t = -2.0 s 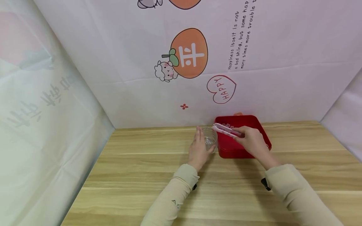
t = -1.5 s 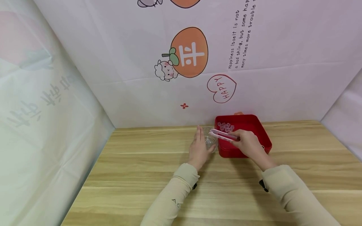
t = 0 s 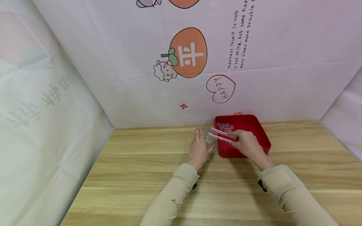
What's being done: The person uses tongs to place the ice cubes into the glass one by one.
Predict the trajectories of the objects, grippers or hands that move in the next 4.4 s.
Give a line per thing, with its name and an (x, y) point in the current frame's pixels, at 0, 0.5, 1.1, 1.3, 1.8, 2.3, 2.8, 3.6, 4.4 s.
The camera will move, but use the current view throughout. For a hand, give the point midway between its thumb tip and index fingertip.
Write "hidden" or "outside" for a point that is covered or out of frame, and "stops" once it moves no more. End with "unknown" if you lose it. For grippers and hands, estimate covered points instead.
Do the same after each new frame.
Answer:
pale pink tongs: (224, 136) (227, 130) (238, 128) (239, 130) (239, 133) (238, 134) (235, 134) (235, 134) (241, 129)
right hand: (232, 138) (236, 133) (245, 131) (246, 132) (247, 136) (245, 136) (242, 136) (243, 136) (248, 131)

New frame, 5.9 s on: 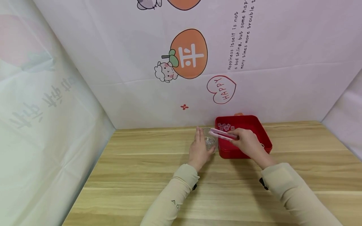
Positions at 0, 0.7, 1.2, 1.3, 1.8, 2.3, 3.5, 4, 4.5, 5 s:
pale pink tongs: (225, 135) (224, 136) (224, 135) (224, 135) (233, 125) (239, 125) (239, 132) stops
right hand: (233, 137) (232, 139) (232, 138) (232, 138) (241, 128) (246, 128) (247, 135) stops

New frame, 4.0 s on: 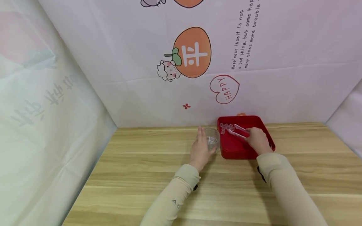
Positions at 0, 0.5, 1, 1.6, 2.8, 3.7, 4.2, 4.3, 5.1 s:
pale pink tongs: (240, 132) (239, 133) (240, 133) (245, 129) (228, 136) (227, 137) (234, 128) (235, 128) (233, 135)
clear ice cube: (232, 129) (230, 129) (231, 130) (234, 125) (214, 133) hidden hidden hidden hidden
right hand: (248, 134) (247, 135) (248, 135) (251, 133) (236, 139) (235, 141) (242, 132) (243, 132) (241, 137)

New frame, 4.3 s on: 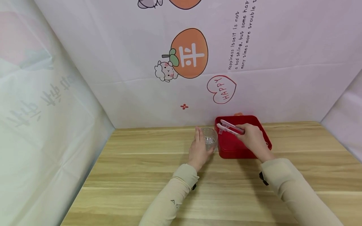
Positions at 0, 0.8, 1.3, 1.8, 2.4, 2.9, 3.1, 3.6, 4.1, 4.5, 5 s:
pale pink tongs: (232, 128) (230, 134) (228, 134) (228, 134) (230, 135) (237, 130) (239, 129) (235, 127) (226, 132) (224, 136) (224, 136)
clear ice cube: hidden (221, 131) (221, 131) (220, 131) (222, 132) (228, 127) (229, 125) (223, 122) (212, 128) (210, 133) (211, 132)
right hand: (240, 131) (238, 137) (236, 137) (235, 137) (238, 137) (245, 133) (247, 132) (244, 130) (235, 136) (232, 138) (232, 139)

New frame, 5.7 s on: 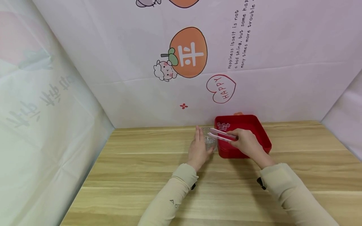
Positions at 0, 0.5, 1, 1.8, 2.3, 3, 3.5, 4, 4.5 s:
pale pink tongs: (224, 135) (231, 124) (234, 129) (231, 131) (230, 131) (230, 132) (237, 128) (242, 127) (243, 125)
clear ice cube: hidden hidden hidden (223, 127) (223, 127) (222, 128) (228, 125) (232, 122) (231, 119)
right hand: (232, 138) (239, 128) (243, 132) (241, 134) (239, 134) (239, 134) (245, 131) (251, 129) (252, 129)

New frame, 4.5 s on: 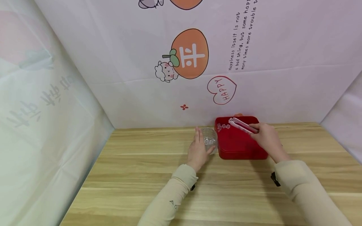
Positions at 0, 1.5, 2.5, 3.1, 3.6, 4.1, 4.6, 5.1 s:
pale pink tongs: (244, 126) (224, 137) (233, 129) (232, 132) (229, 134) (227, 133) (228, 131) (230, 131)
clear ice cube: (231, 121) (210, 133) hidden hidden hidden hidden hidden hidden
right hand: (253, 131) (233, 141) (241, 133) (241, 135) (238, 136) (235, 135) (236, 134) (239, 134)

